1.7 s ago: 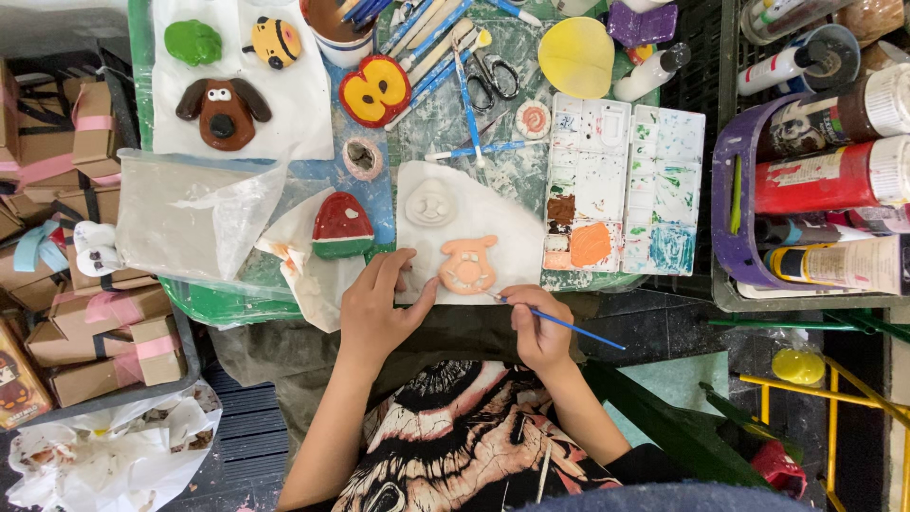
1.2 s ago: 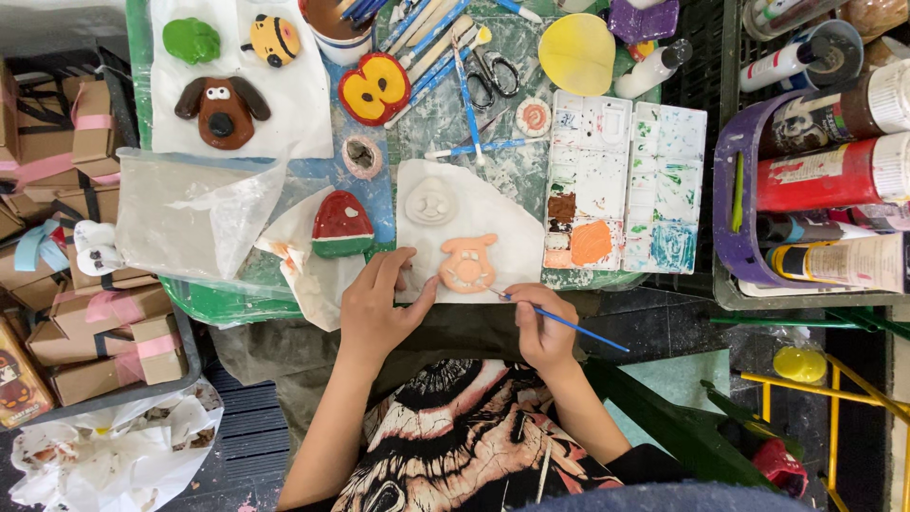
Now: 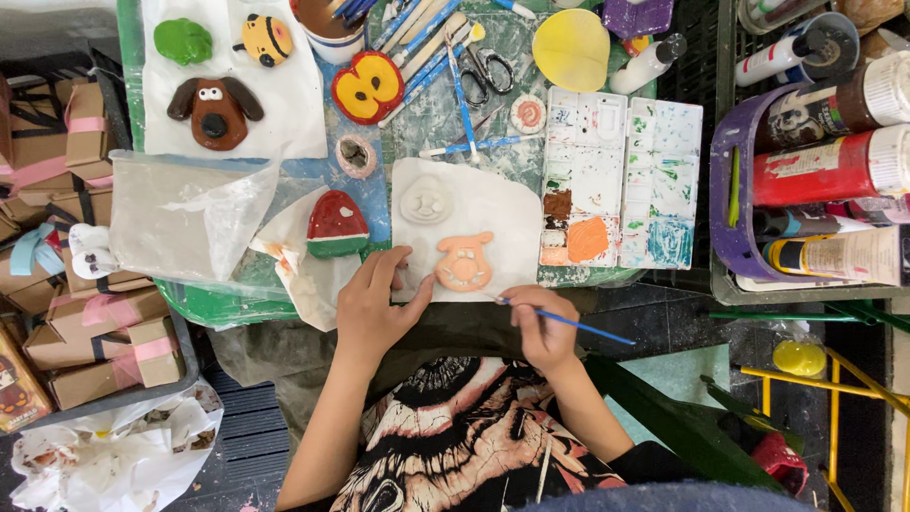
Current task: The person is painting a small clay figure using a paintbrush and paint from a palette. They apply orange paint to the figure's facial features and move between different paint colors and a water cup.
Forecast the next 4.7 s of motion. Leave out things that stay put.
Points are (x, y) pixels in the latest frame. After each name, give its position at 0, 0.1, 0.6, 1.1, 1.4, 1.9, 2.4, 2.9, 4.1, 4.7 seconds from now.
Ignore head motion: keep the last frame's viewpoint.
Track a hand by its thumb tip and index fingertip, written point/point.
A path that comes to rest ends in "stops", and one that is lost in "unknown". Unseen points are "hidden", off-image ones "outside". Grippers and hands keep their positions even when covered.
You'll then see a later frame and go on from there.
thin blue paintbrush: (562, 320) (554, 317) (563, 317) (553, 327) (549, 331) (553, 306) (560, 319) (541, 339) (541, 339) (546, 333)
right hand: (522, 302)/(515, 301) (521, 301)/(515, 299) (523, 293)/(520, 291) (509, 298)/(515, 296) (507, 304)/(510, 303) (517, 297)/(513, 292) (520, 298)/(515, 295) (493, 304)/(507, 310) (500, 302)/(511, 310) (503, 293)/(511, 300)

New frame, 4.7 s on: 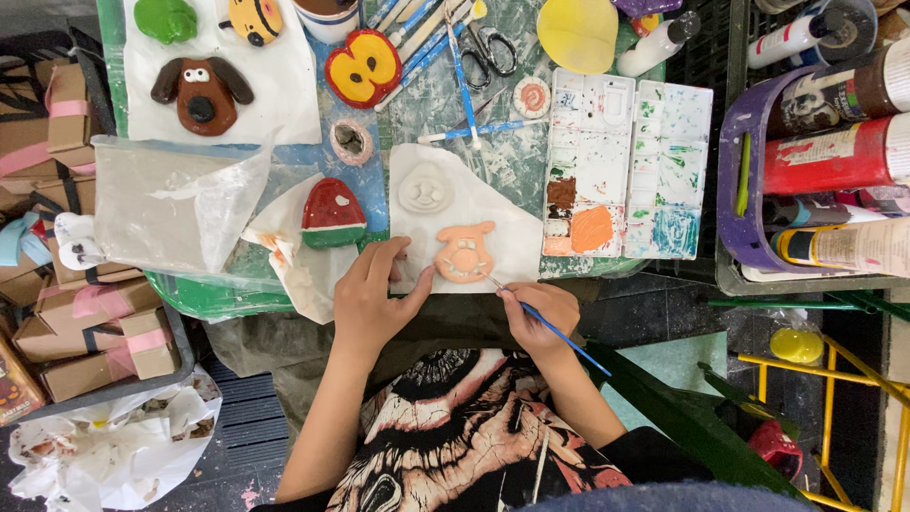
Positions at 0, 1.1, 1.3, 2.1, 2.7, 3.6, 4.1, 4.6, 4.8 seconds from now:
thin blue paintbrush: (549, 326) (556, 312) (557, 311) (560, 315) (552, 321) (634, 290) (615, 262) (619, 256) (626, 257)
left hand: (426, 265)/(406, 242) (425, 268)/(405, 243) (427, 266)/(405, 243) (425, 267)/(405, 244) (427, 267)/(407, 244) (417, 261)/(399, 241) (416, 249)/(399, 234) stops
right hand: (504, 284)/(513, 291) (508, 281)/(513, 285) (511, 280)/(514, 285) (515, 282)/(522, 289) (508, 288)/(512, 294) (601, 259)/(608, 256) (592, 244)/(588, 248) (592, 237)/(584, 241) (595, 237)/(588, 239)

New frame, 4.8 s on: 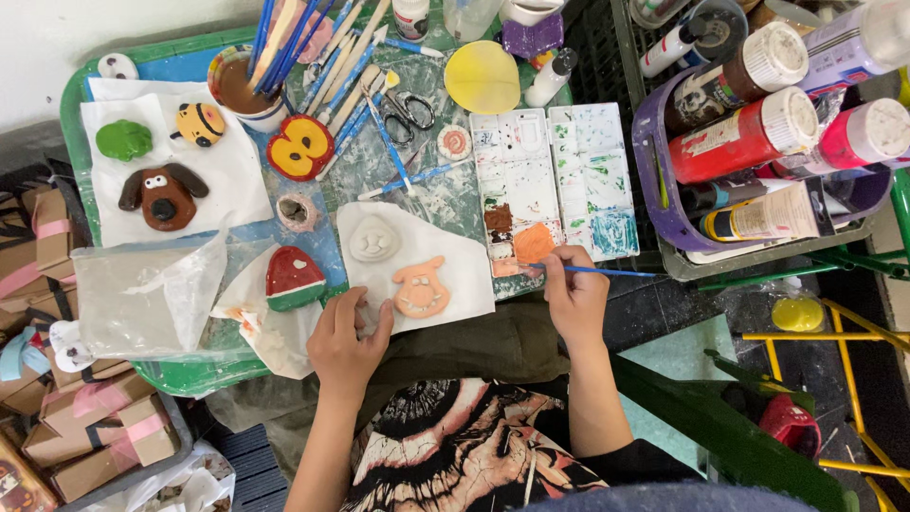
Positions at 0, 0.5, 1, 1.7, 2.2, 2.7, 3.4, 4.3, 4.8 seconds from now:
thin blue paintbrush: (580, 269) (591, 274) (583, 264) (583, 284) (579, 285) (589, 269) (580, 294) (600, 289) (521, 292)
right hand: (548, 256)/(543, 259) (559, 257)/(554, 262) (555, 255)/(548, 261) (557, 268)/(548, 269) (551, 268)/(546, 269) (564, 257)/(551, 262) (551, 285)/(548, 278) (564, 278)/(564, 274) (487, 288)/(487, 285)

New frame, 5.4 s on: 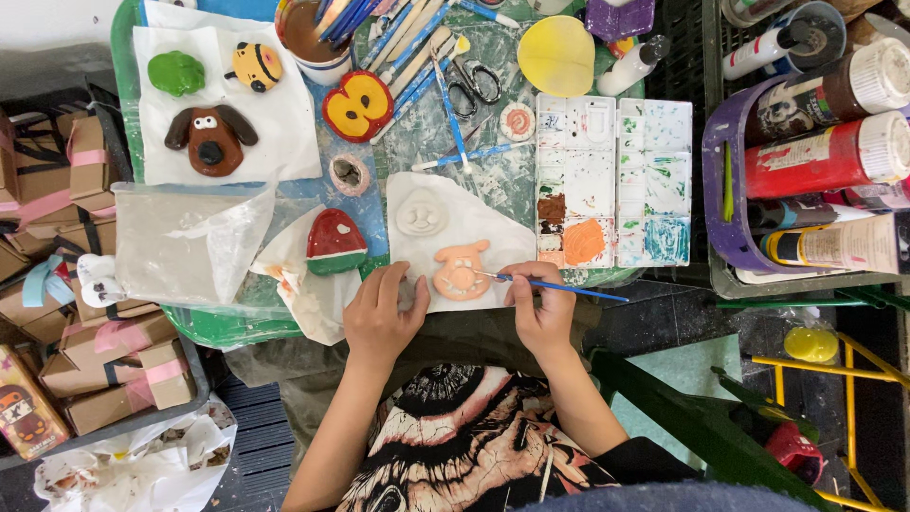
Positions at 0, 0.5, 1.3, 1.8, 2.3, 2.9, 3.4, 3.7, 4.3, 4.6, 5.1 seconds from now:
thin blue paintbrush: (552, 286) (550, 280) (557, 273) (544, 242) (541, 241) (557, 243) (546, 259) (546, 262) (563, 288) (556, 292) (552, 286)
right hand: (518, 276)/(516, 274) (519, 274)/(515, 273) (530, 267)/(522, 271) (516, 247)/(512, 253) (508, 247)/(506, 251) (519, 248)/(517, 251) (509, 258)/(508, 261) (509, 260)/(508, 263) (529, 283)/(522, 280) (527, 288)/(521, 285) (524, 280)/(519, 277)

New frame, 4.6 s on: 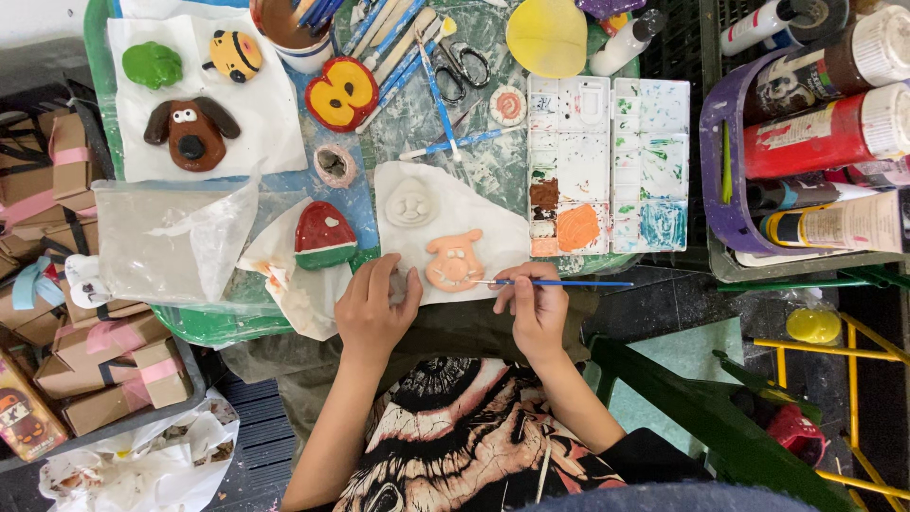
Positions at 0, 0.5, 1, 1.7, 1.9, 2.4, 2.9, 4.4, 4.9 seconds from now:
thin blue paintbrush: (552, 282) (548, 276) (558, 283) (547, 304) (550, 301) (643, 278) (633, 264) (510, 330) (513, 334)
right hand: (522, 278)/(516, 275) (519, 271)/(514, 268) (527, 275)/(522, 270) (513, 292)/(508, 287) (516, 288)/(511, 283) (609, 260)/(606, 256) (595, 246)/(593, 247) (475, 304)/(485, 302) (476, 303)/(484, 301)

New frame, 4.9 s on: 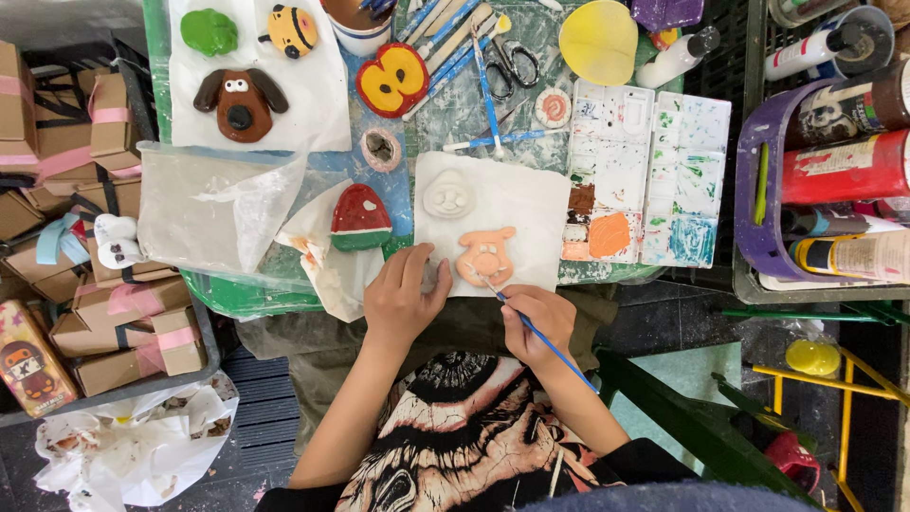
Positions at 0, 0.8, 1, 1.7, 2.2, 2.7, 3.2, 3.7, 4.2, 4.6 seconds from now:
thin blue paintbrush: (537, 333) (553, 295) (544, 290) (549, 285) (523, 276) (542, 334) (527, 343) (534, 339) (533, 335) (573, 309)
right hand: (502, 299)/(512, 297) (507, 274)/(513, 276) (502, 269)/(510, 273) (503, 263)/(511, 269) (481, 264)/(497, 263) (502, 300)/(509, 297) (485, 307)/(492, 303) (494, 301)/(498, 297) (491, 296)/(497, 295) (559, 281)/(549, 267)

